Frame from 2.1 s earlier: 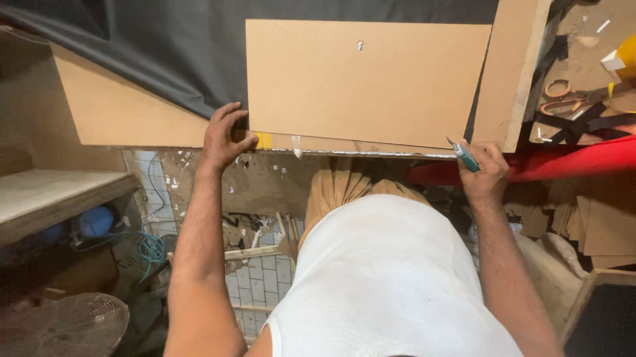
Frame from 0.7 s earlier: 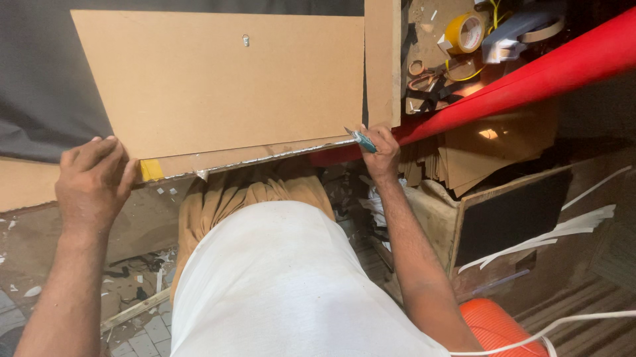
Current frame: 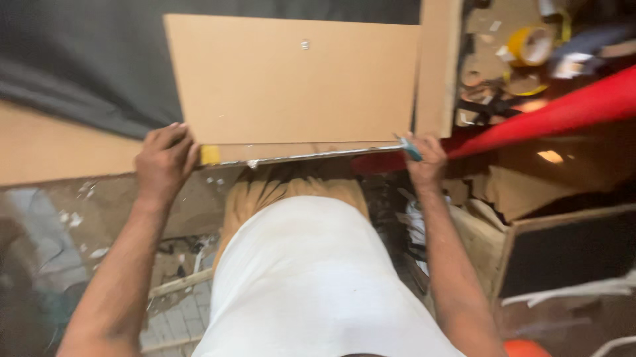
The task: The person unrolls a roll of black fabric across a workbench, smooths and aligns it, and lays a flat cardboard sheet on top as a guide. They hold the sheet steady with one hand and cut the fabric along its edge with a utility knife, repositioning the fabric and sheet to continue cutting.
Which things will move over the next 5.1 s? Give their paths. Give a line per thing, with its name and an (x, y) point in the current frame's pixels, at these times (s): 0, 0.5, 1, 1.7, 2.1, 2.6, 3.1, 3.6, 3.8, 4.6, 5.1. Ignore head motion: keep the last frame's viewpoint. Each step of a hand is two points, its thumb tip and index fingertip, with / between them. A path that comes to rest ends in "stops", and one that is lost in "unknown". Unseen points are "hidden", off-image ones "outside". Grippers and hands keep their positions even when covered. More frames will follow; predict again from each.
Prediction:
teal and red utility knife: (410, 150) (409, 150) (405, 148) (416, 149) (435, 83) (416, 69) (414, 80) (417, 182) (419, 141) (421, 116) (416, 112)
roll of black fabric: (89, 60) (66, 88) (65, 62) (210, 96) stops
left hand: (195, 145)/(191, 139) (190, 146)/(185, 135) (187, 147)/(183, 143) (361, 119)/(370, 75) (360, 95)/(385, 56) (355, 102)/(383, 59) (354, 119)/(381, 59) (361, 127)/(384, 58) (362, 125)/(386, 55) (372, 94)/(381, 57) (283, 99)/(233, 52)
right hand: (407, 139)/(409, 140) (401, 139)/(405, 143) (401, 141)/(403, 142) (406, 148)/(415, 138) (427, 86)/(439, 70) (410, 68)/(424, 40) (410, 79)/(418, 54) (411, 179)/(420, 158) (409, 142)/(420, 135) (400, 120)/(416, 121) (397, 122)/(413, 120)

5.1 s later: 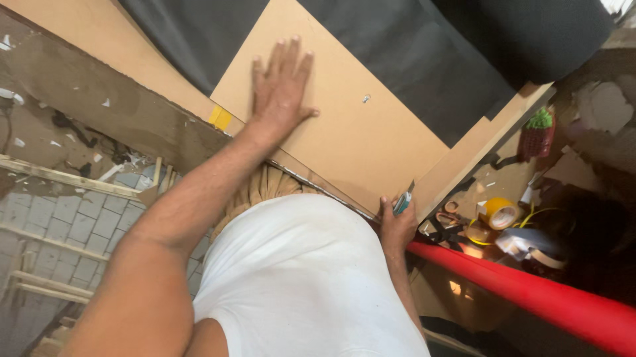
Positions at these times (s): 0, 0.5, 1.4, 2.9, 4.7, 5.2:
teal and red utility knife: (402, 202) (367, 62) (313, 10) (315, 6) (473, 174) (333, 185)
left hand: (317, 119)/(310, 53) (288, 87)/(282, 32) (287, 86)/(283, 39) (284, 88)/(279, 33) (296, 102)/(276, 27) (296, 103)/(329, 68)
right hand: (383, 199)/(396, 206) (357, 69)/(366, 44) (310, 15)/outside (310, 12)/outside (467, 174)/(464, 152) (327, 179)/(342, 168)

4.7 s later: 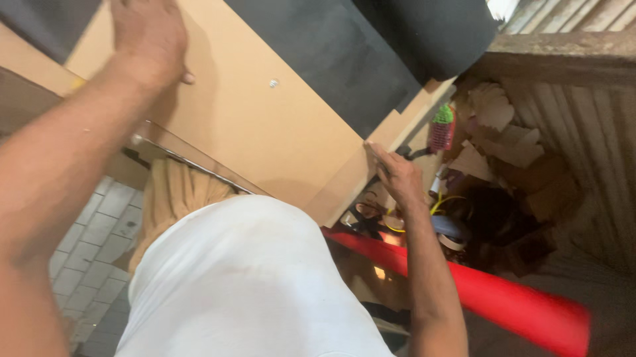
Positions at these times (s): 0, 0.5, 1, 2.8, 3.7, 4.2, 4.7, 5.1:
flat rectangular cardboard sheet: (229, 109) (242, 101) (240, 103) (192, 100) (189, 55) (220, 75) (241, 111) (238, 112)
teal and red utility knife: (383, 166) (235, 175) (135, 16) (82, 177) (104, 312) (199, 253) (311, 75) (311, 75)
left hand: (193, 81)/outside (189, 81)/(226, 44) (179, 55)/(222, 47) (171, 55)/(201, 48) (94, 73)/(114, 43) (93, 72)/(104, 49) (108, 93)/(104, 63) (107, 100)/(103, 68)
right hand: (378, 166)/(374, 144) (231, 171)/(248, 158) (94, 8)/(125, 11) (76, 177)/(110, 178) (106, 303)/(111, 303) (192, 253)/(208, 250) (299, 190)/(321, 195) (315, 188)/(315, 184)

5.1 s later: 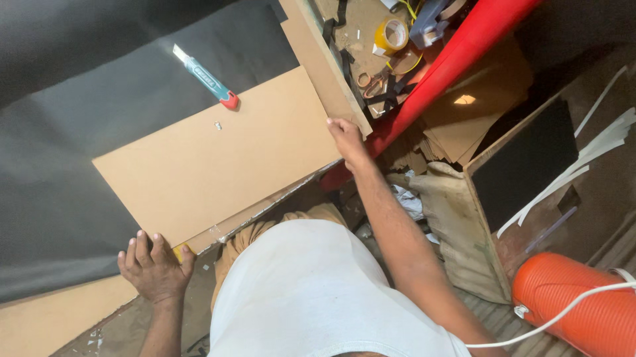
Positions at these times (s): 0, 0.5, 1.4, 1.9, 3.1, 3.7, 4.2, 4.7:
flat rectangular cardboard sheet: (224, 159) (229, 159) (227, 177) hidden (257, 170) (261, 170) (303, 144) (320, 86)
roll of black fabric: (89, 99) (89, 99) (89, 99) (89, 99) (89, 99) (80, 192) (65, 184) (99, 197)
rectangular piece of black fabric: hidden hidden (305, 207) (449, 161) (490, 137) (490, 137) hidden hidden
left hand: (182, 246)/(157, 236) (181, 250)/(155, 240) (234, 179)/(201, 165) unknown
right hand: (324, 121)/(323, 120) (328, 133)/(328, 127) (397, 129)/(404, 131) (605, 140)/(606, 148) (498, 150)/(508, 144) (348, 159)/(342, 160) (417, 125)/(400, 126) (439, 112)/(415, 108)

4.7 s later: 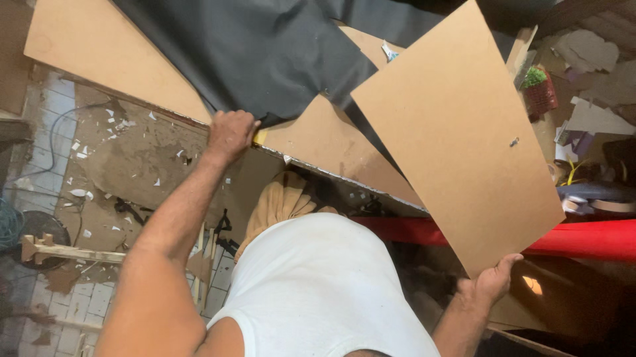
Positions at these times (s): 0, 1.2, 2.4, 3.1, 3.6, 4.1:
flat rectangular cardboard sheet: (462, 144) (256, 42) (262, 65) (284, 52) (284, 52) (289, 49)
roll of black fabric: (263, 50) outside outside outside outside outside
left hand: (259, 122)/(249, 125) outside outside (157, 14)/(151, 5) outside (152, 7)/outside
right hand: (523, 256)/(502, 236) (309, 128)/(304, 127) (308, 143)/(302, 146) (264, 163)/(276, 171) (245, 158)/(249, 165) (291, 128)/(317, 123)

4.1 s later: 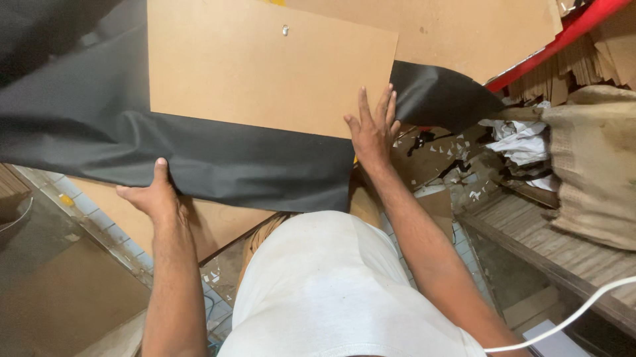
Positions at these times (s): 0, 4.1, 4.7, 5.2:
flat rectangular cardboard sheet: (270, 64) (288, 27) stops
roll of black fabric: (104, 99) (145, 97) (199, 113) (207, 116)
left hand: (160, 163)/(123, 177) (55, 44)/(59, 24) (201, 49)/(173, 11) (179, 163)/(138, 168)
right hand: (347, 121)/(362, 92) (349, 72)/(390, 43) (358, 33)/outside (488, 37)/(502, 55)

